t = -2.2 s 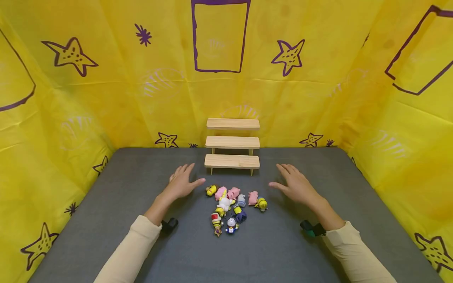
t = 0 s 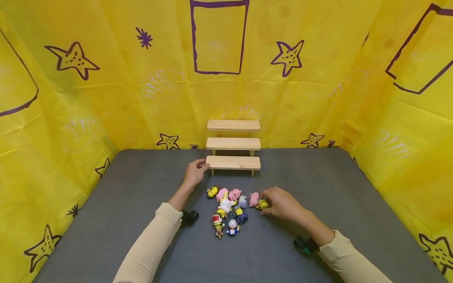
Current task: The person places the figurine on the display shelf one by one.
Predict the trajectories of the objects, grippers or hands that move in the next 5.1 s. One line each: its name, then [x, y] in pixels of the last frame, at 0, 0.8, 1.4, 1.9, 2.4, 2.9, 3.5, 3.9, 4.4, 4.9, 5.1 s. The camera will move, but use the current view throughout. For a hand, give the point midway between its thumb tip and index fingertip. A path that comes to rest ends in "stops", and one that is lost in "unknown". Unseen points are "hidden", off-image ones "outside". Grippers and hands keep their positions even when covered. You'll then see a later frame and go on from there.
yellow and olive minion figurine: [263, 205] [264, 202] [264, 193] [262, 171] [250, 158] [235, 153] [219, 155] [214, 155] stops
right hand: [259, 208] [261, 204] [262, 194] [261, 171] [249, 157] [233, 150] [217, 153] [213, 155] [209, 153] [214, 149] [222, 152]

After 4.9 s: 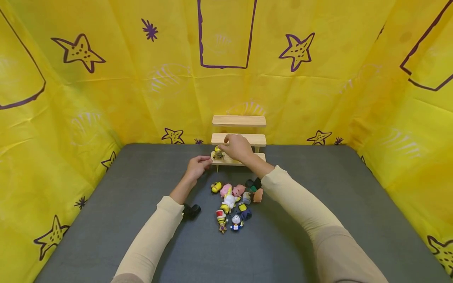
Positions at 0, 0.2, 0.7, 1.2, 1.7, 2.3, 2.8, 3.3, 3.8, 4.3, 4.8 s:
pink pig figurine: [258, 196] [258, 196] [258, 196] [258, 196] [261, 199] [262, 207] [261, 207] [260, 208] [262, 206] [263, 194] [262, 184]
right hand: [219, 145] [227, 148] [246, 171] [251, 191] [258, 199] [260, 209] [257, 209] [256, 210] [257, 208] [259, 196] [258, 186]

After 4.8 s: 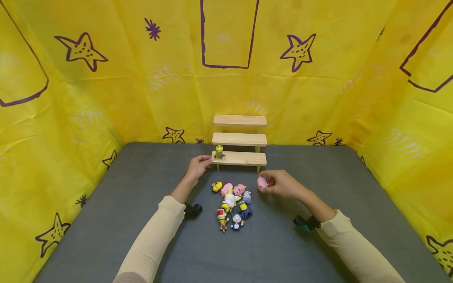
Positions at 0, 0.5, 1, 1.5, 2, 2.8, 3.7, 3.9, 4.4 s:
pink pig figurine: [263, 183] [259, 169] [248, 156] [239, 153] [233, 154] stops
right hand: [259, 185] [255, 170] [243, 157] [235, 152] [228, 155] [238, 155] [240, 184] [239, 190] [235, 192]

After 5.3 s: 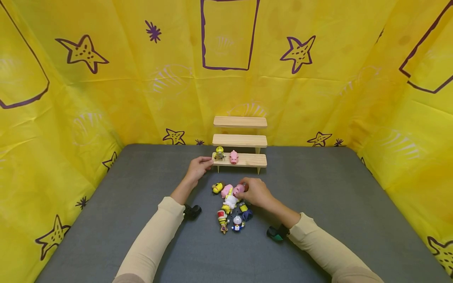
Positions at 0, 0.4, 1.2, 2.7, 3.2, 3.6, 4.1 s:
pink pig figurine: [239, 189] [242, 186] [250, 170] [246, 157] stops
right hand: [235, 192] [237, 188] [247, 171] [245, 155] [247, 167] [247, 178] [243, 196]

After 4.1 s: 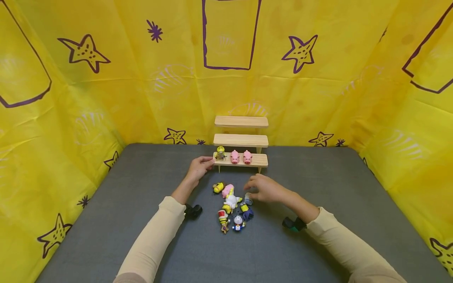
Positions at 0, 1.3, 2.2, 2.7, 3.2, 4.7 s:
gray-blue figurine: [248, 199] [251, 197] [256, 181] [261, 170] [262, 159] [262, 155]
right hand: [244, 196] [245, 203] [253, 184] [259, 171] [260, 160] [264, 154]

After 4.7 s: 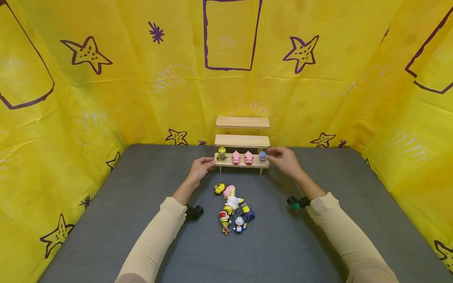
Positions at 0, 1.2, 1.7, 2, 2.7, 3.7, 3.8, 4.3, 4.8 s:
yellow minion figurine in navy cape: [248, 212] [248, 212] [247, 212] [246, 214] [245, 209] [247, 172] [246, 169] [240, 149] [232, 136]
right hand: [265, 155] [247, 199] [242, 210] [242, 213] [243, 210] [245, 172] [245, 170] [238, 150] [229, 135]

